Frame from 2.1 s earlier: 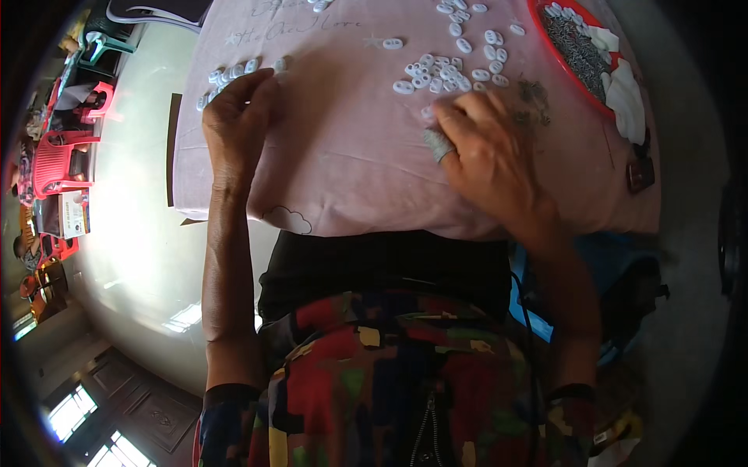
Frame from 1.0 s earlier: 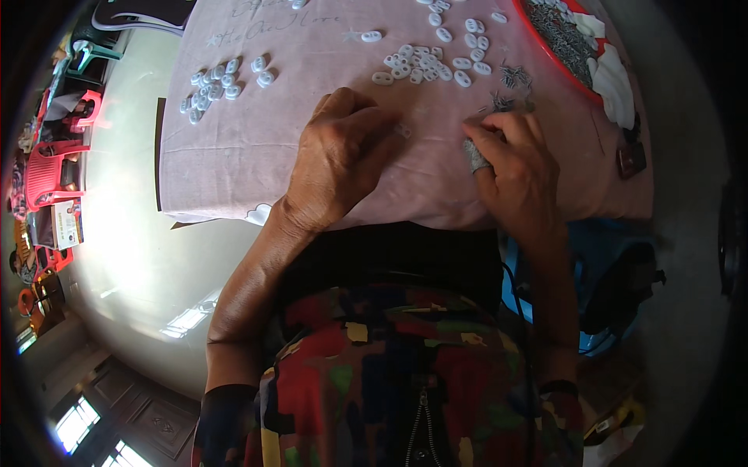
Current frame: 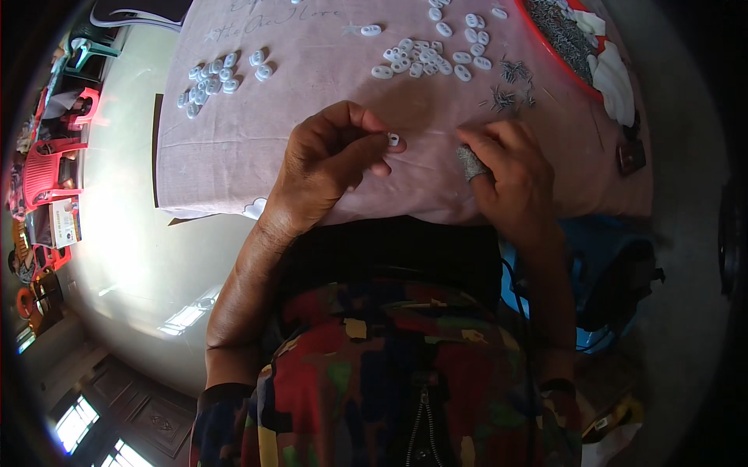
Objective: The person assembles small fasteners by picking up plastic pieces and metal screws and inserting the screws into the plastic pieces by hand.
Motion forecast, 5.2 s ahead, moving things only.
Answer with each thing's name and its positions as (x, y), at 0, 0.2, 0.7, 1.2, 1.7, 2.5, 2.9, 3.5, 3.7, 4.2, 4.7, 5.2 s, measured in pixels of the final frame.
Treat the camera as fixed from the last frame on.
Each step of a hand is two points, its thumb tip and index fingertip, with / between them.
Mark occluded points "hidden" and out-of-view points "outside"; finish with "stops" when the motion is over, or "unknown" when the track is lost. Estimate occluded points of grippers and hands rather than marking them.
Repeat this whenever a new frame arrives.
white plastic inner piece: (393, 139) (394, 150) (388, 146) (407, 165) (406, 162) (410, 167) (401, 158) (403, 162) (401, 161) (395, 167) stops
small metal screw: hidden hidden hidden (423, 166) (419, 161) (417, 159) (417, 158) (412, 162) (411, 163) (407, 167) stops
white oval plastic shell: (382, 72) (382, 72) (382, 72) (382, 72) (382, 72) (382, 72) (382, 72) (382, 72) (382, 72) (382, 73) (398, 115) (430, 142)
left hand: (381, 143)/(387, 133) (386, 148)/(392, 136) (386, 155)/(392, 139) (402, 167)/(407, 155) (401, 165)/(407, 151) (405, 172)/(410, 156) (394, 159)/(401, 146) (398, 167)/(405, 153) (398, 166)/(406, 152) (390, 168)/(394, 158) (395, 177)/(401, 163) (390, 169)/(398, 159)
right hand: (489, 163)/(470, 133) (481, 178)/(463, 150) (473, 208)/(456, 189) (460, 181)/(440, 163) (449, 175)/(432, 152) (443, 179)/(429, 162) (447, 177)/(434, 154) (433, 179)/(424, 161) (430, 178)/(421, 159) (420, 78)/(395, 61) (431, 121)/(404, 97) (468, 143)/(445, 130)

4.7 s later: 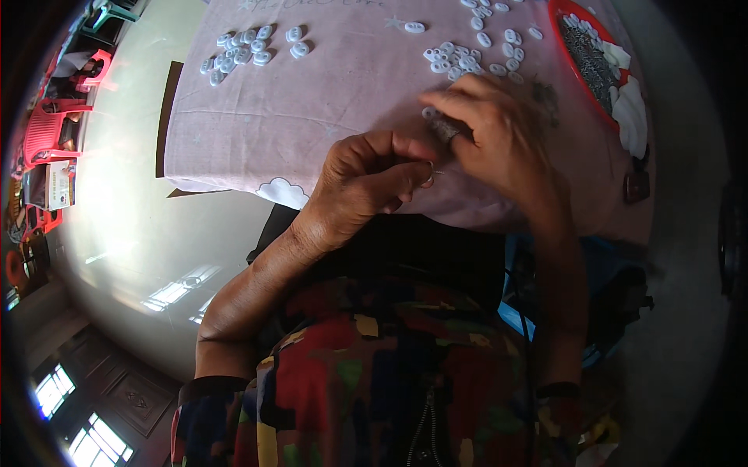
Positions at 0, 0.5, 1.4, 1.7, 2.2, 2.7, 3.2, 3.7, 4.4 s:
white oval plastic shell: (430, 113) (459, 144) (464, 165) (460, 167) (457, 168) (458, 168) (451, 168) (450, 165) (443, 154)
left hand: (424, 173)/(430, 161) (420, 165)/(428, 156) (425, 162)/(429, 154) (429, 168)/(436, 155) (431, 170)/(437, 156) (429, 169)/(435, 155) (430, 170)/(439, 158) (429, 170)/(435, 156) (424, 155)/(431, 146)
right hand: (460, 124)/(438, 97) (493, 151)/(475, 135) (483, 178)/(467, 145) (482, 182)/(461, 149) (483, 182)/(458, 151) (479, 182)/(458, 150) (473, 181)/(456, 154) (476, 177)/(454, 151) (460, 164)/(445, 140)

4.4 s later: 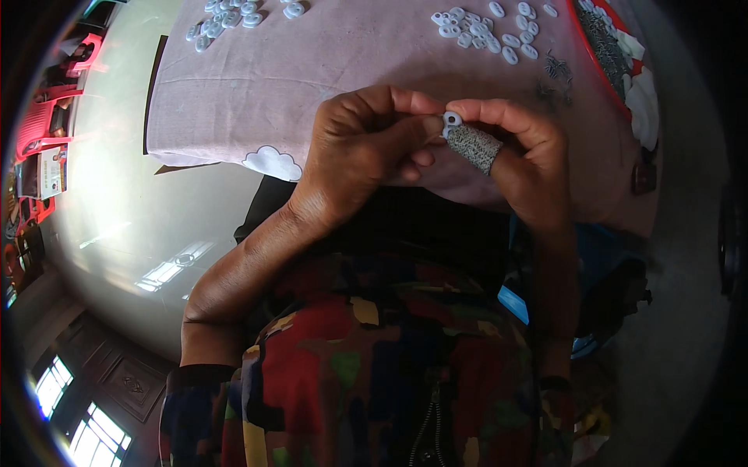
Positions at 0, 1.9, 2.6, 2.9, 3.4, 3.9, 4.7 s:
white oval plastic shell: (452, 123) (456, 126) (460, 132) (461, 139) (460, 147) stops
left hand: (431, 122)/(438, 113) (441, 111)/(448, 121) (449, 121)/(452, 130) (451, 130)/(452, 136) (450, 139)/(452, 145) (448, 144)/(452, 149) (447, 138)/(446, 142)
right hand: (471, 135)/(455, 107) (470, 145)/(459, 98) (474, 150)/(465, 104) (483, 154)/(469, 119) (490, 153)/(472, 133) (485, 156)/(472, 144) (476, 150)/(480, 137)

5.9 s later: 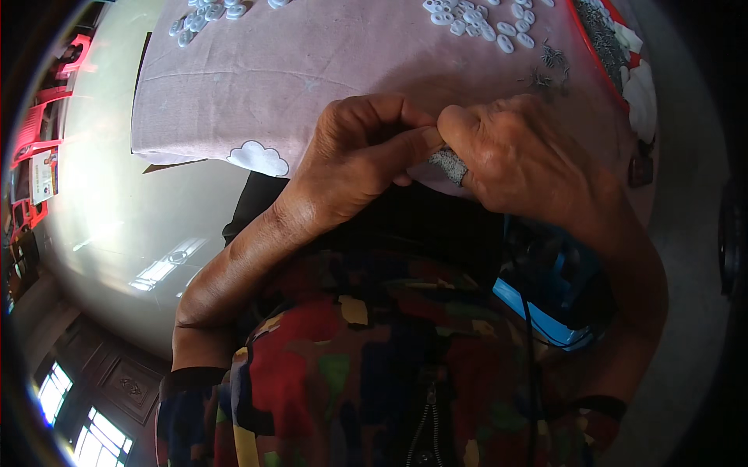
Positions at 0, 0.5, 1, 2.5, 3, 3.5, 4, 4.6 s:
white oval plastic shell: hidden (447, 118) (437, 133) outside stops
white plastic inner piece: hidden hidden hidden hidden (457, 40) (441, 101) (454, 120) (453, 123)
left hand: (438, 138)/(441, 141) (429, 117)/(436, 119) (432, 118)/(438, 129) (446, 38)/(453, 18) (452, 48)/(450, 36) (432, 101)/(436, 90) (445, 117)/(447, 109) (444, 122)/(446, 113)
right hand: (460, 142)/(472, 143) (475, 141)/(455, 100) (454, 138)/(465, 125) (516, 130)/(517, 103) (506, 132)/(504, 102) (518, 127)/(501, 96) (497, 150)/(490, 115) (482, 152)/(488, 121)

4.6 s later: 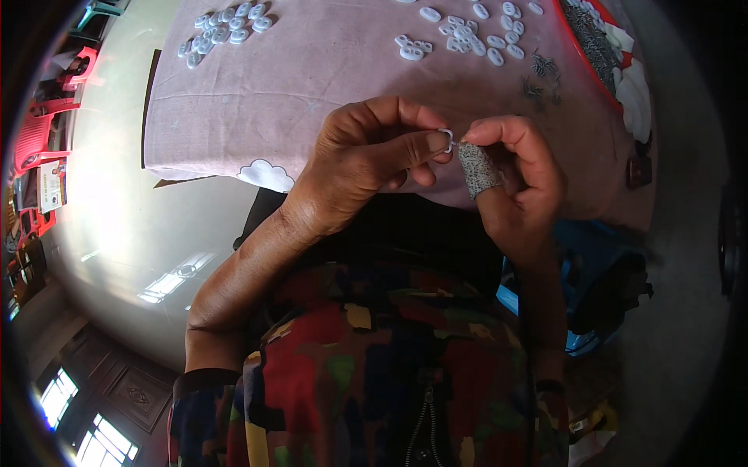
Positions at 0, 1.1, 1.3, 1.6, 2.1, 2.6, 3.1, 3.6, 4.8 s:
white plastic inner piece: (446, 140) (442, 144) (445, 141) (443, 139) (443, 142) (437, 138) (438, 143) (401, 116) (404, 117)
small metal screw: (457, 142) (454, 138) (453, 137) (451, 141) (448, 140) (444, 139) (430, 127) (414, 115) (417, 117)
white oval plastic shell: (411, 53) (411, 53) (411, 53) (411, 53) (411, 53) (411, 53) (411, 53) (408, 53) (453, 120)
left hand: (438, 139)/(440, 130) (442, 147)/(444, 138) (442, 140)/(443, 134) (438, 135)/(442, 131) (439, 141)/(442, 132) (431, 134)/(436, 129) (431, 139)/(437, 132) (393, 109)/(399, 107) (396, 113)/(402, 110)
right hand: (476, 166)/(479, 136) (465, 169)/(465, 143) (474, 160)/(470, 129) (479, 158)/(472, 131) (468, 159)/(466, 141) (473, 162)/(463, 133) (467, 161)/(460, 140) (451, 75)/(422, 49) (477, 136)/(457, 104)

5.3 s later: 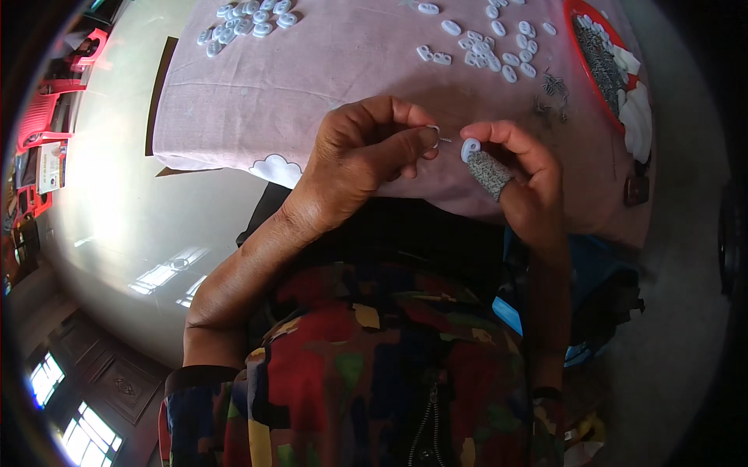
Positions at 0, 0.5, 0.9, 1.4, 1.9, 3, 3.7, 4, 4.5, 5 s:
white plastic inner piece: (434, 137) (441, 142) (442, 142) (438, 136) (439, 137) (437, 148) (431, 135) (432, 135) (446, 143) (446, 146)
white oval plastic shell: (470, 149) (465, 150) (465, 149) (468, 142) (462, 123) (462, 123) (462, 127) (471, 135) (458, 149) (455, 151)
left hand: (432, 134)/(434, 132) (440, 143)/(439, 139) (441, 145)/(440, 138) (439, 135)/(439, 133) (436, 132)/(439, 131) (440, 148)/(443, 148) (429, 133)/(434, 131) (429, 133)/(433, 132) (441, 141)/(447, 140) (439, 142)/(449, 142)
right hand: (480, 161)/(471, 133) (482, 165)/(465, 133) (484, 164)/(465, 133) (488, 160)/(470, 128) (476, 156)/(473, 135) (461, 163)/(461, 147) (483, 143)/(476, 116) (485, 151)/(479, 132) (483, 168)/(464, 141) (476, 167)/(467, 138)

